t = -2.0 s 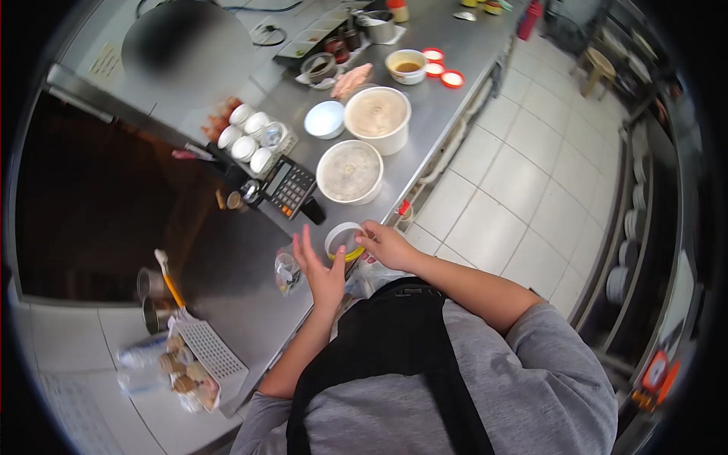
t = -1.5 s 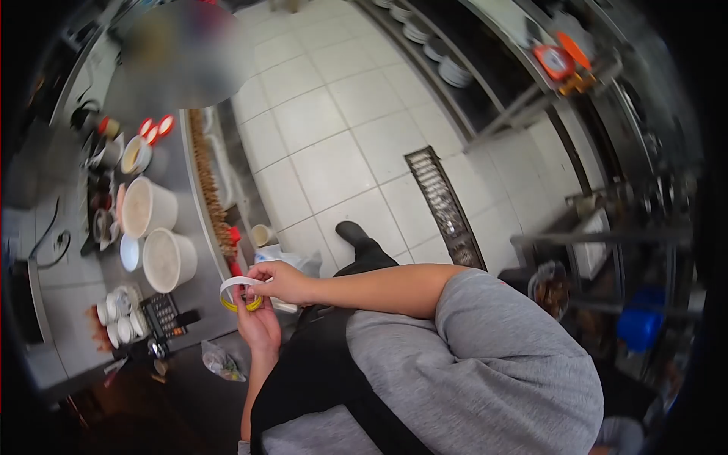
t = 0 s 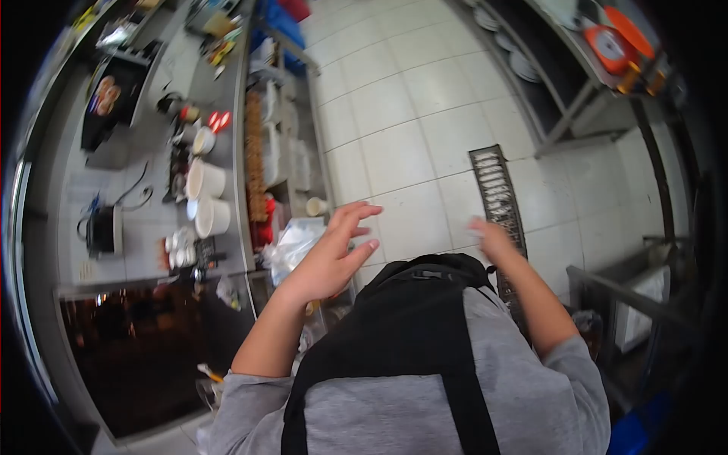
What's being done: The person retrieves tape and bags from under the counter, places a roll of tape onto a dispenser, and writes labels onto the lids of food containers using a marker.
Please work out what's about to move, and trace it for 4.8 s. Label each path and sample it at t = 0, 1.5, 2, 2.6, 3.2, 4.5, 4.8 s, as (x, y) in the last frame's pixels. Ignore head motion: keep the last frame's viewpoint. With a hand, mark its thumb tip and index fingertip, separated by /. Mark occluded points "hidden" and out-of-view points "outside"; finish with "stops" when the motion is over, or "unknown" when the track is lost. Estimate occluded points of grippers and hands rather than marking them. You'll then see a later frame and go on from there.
translucent plastic drawer: (299, 163) (299, 163) (299, 163) (312, 149) (321, 140) (313, 130) (317, 127)
left hand: (371, 244)/(375, 207) (252, 176)/(252, 167) (242, 149)/(245, 140) (238, 159)/(243, 151) (239, 157)/(244, 149) (317, 141)/(312, 136) (322, 146)/(314, 135)
right hand: (472, 227)/(469, 231) (425, 197)/(431, 199) (322, 159)/(327, 162) (307, 138)/(312, 141) (313, 131)/(320, 122) (330, 143)/(324, 141) (347, 135)/(341, 134)

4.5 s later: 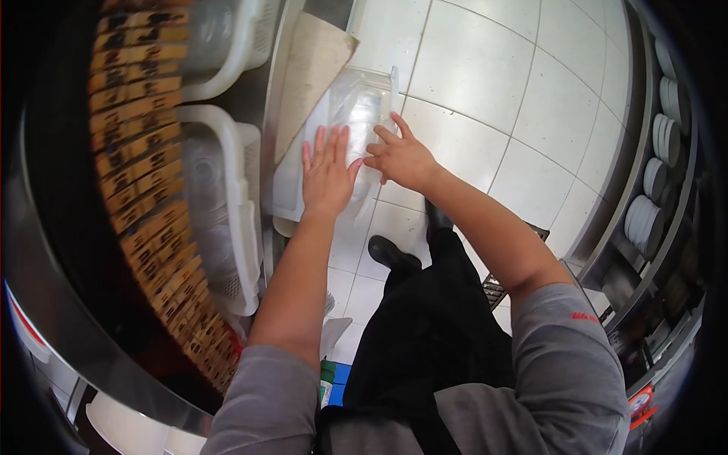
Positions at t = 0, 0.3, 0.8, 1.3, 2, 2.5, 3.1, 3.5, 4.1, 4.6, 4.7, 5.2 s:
roll of clear tape with yellow core: hidden hidden hidden hidden hidden hidden (315, 193) (307, 199) (310, 208) (398, 428) outside outside
translucent plastic drawer: (366, 139) (387, 152) (388, 147) (388, 147) (388, 147) (388, 147) (388, 147) (348, 135) (292, 122) stops
sleeve of plastic lids with blue print: (362, 123) (362, 123) (404, 139) (410, 111) (410, 150) (378, 144) (366, 134) (366, 134) hidden hidden hidden hidden
loose clear plastic bag of lids: (339, 105) (339, 105) (339, 105) (339, 105) (323, 126) (329, 134) (323, 135) (316, 126) hidden hidden hidden hidden
left hand: (356, 158)/(349, 130) (364, 173)/(354, 132) (337, 174)/(362, 145) (383, 171)/(395, 145) (363, 141)/(362, 134) (372, 198)/(380, 188) (293, 197)/(288, 183) (289, 199)/(289, 193) (303, 212)/(298, 207) (382, 405)/(380, 388) (362, 442)/(367, 438) outside
right hand: (386, 179)/(373, 163) (435, 195)/(423, 177) (405, 166)/(393, 161) (441, 104)/(427, 85) (438, 164)/(440, 145) (391, 183)/(378, 154) (309, 134)/(307, 108) (389, 139)/(411, 129) (427, 231)/(427, 232) (420, 443)/(405, 445) outside outside

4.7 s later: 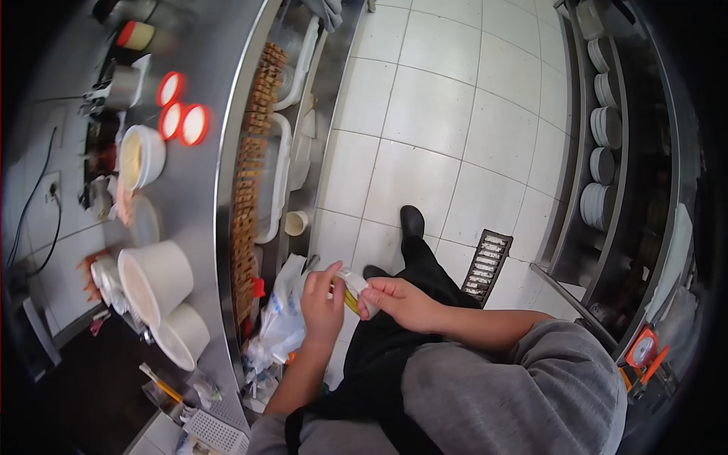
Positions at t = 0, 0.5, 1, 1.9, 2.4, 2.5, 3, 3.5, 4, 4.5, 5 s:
roll of clear tape with yellow core: (356, 292) (349, 422) outside outside (207, 443) (199, 441) outside outside outside outside outside
left hand: (337, 282)/(340, 269) (332, 406)/(331, 401) outside outside/(263, 454) (219, 448)/(192, 441) (211, 449)/(185, 443) outside/(178, 454) outside outside outside outside
right hand: (365, 293)/(360, 310) (368, 441)/(366, 442) outside outside (226, 453)/(221, 449) (220, 446)/(209, 445) outside/(182, 451) outside outside outside outside

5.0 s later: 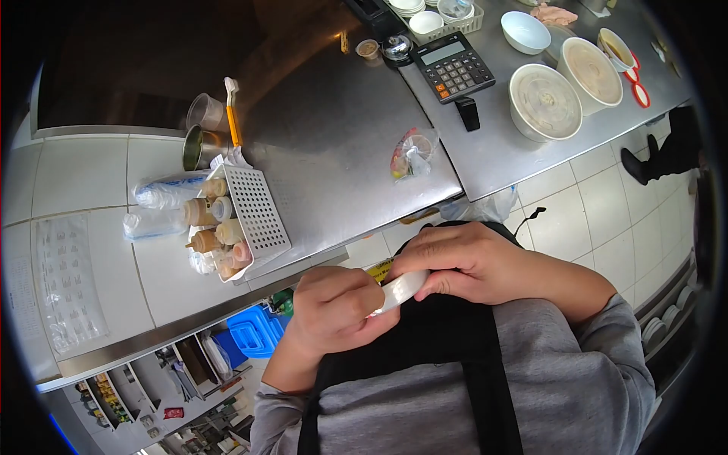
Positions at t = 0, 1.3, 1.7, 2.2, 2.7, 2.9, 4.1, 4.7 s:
roll of clear tape with yellow core: (396, 288) (337, 253) (341, 261) (362, 220) (362, 242) (372, 244) (338, 207) (305, 197)
black tape dispenser hub: (468, 114) (468, 114) (468, 114) (468, 114) (468, 114) (468, 114) (464, 104) (325, 194)
left hand: (396, 299)/(376, 298) (316, 268)/(321, 246) (322, 279)/(325, 265) (347, 297)/(346, 289) (329, 268)/(337, 251) (344, 266)/(349, 247) (326, 199)/(307, 188) (323, 220)/(304, 205)
right hand: (417, 302)/(395, 276) (382, 265)/(363, 240) (382, 277)/(361, 252) (398, 238)/(387, 212) (398, 264)/(382, 237) (398, 264)/(383, 237) (467, 120)/(458, 107) (326, 212)/(316, 195)

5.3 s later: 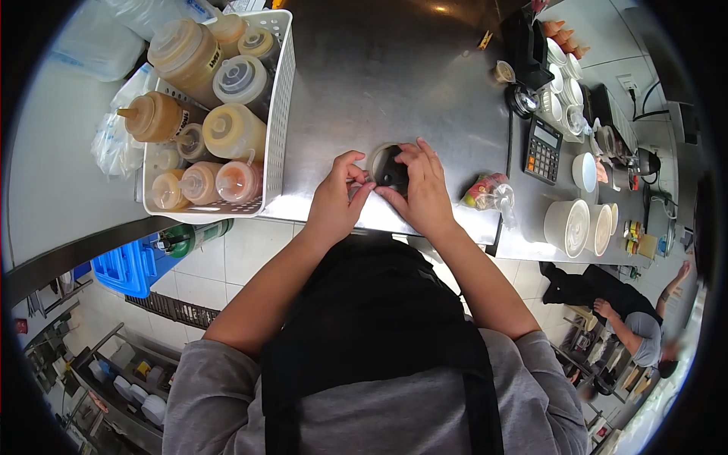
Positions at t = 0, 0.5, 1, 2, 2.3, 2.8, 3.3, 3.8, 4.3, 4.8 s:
roll of clear tape with yellow core: (387, 166) (388, 170) (389, 169) (410, 182) (409, 183) (411, 187) (420, 182) (426, 190) (418, 194) (424, 198)
black tape dispenser hub: (394, 171) (391, 172) (395, 169) (406, 187) (401, 186) (403, 188) (411, 183) (419, 189) (412, 194) (412, 194)
left hand: (370, 186)/(361, 156) (369, 179)/(376, 149) (372, 175)/(372, 150) (401, 200)/(424, 174) (401, 202)/(418, 181) (402, 205)/(418, 183) (417, 206)/(432, 180) (413, 205)/(428, 176) (411, 213)/(428, 183) (416, 226)/(429, 182)
right hand: (385, 188)/(401, 157) (377, 186)/(395, 140) (386, 188)/(403, 144) (411, 196)/(423, 169) (416, 193)/(428, 173) (418, 195)/(430, 177) (422, 197)/(427, 167) (422, 202)/(426, 179) (415, 206)/(421, 180) (422, 200)/(419, 170)

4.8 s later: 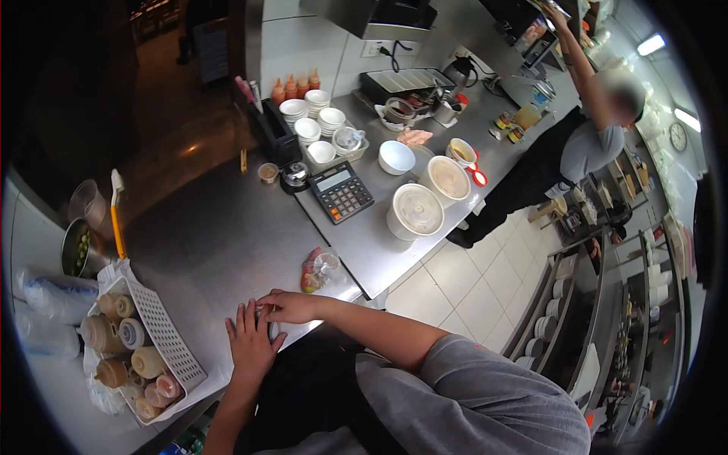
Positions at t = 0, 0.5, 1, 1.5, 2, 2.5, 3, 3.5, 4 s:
roll of clear tape with yellow core: (268, 320) (262, 323) (247, 324) (248, 331) (295, 291) (333, 267) (332, 254) (348, 271) (345, 276)
black tape dispenser hub: (261, 323) (257, 325) (248, 327) (250, 332) (298, 293) (336, 271) (335, 256) (348, 273) (347, 278)
left hand: (284, 337)/(265, 306) (269, 337)/(249, 303) (218, 352)/(239, 315) (231, 351)/(234, 331) (288, 313)/(285, 295) (344, 293)/(340, 282) (338, 284)/(332, 273) (347, 299)/(340, 290) (335, 304)/(334, 298)
right hand: (270, 321)/(258, 303) (272, 320)/(261, 298) (260, 307)/(250, 302) (251, 308)/(263, 314) (306, 269)/(317, 275) (341, 244)/(356, 246) (343, 226)/(353, 238) (339, 235)/(345, 251) (346, 248)/(341, 252)

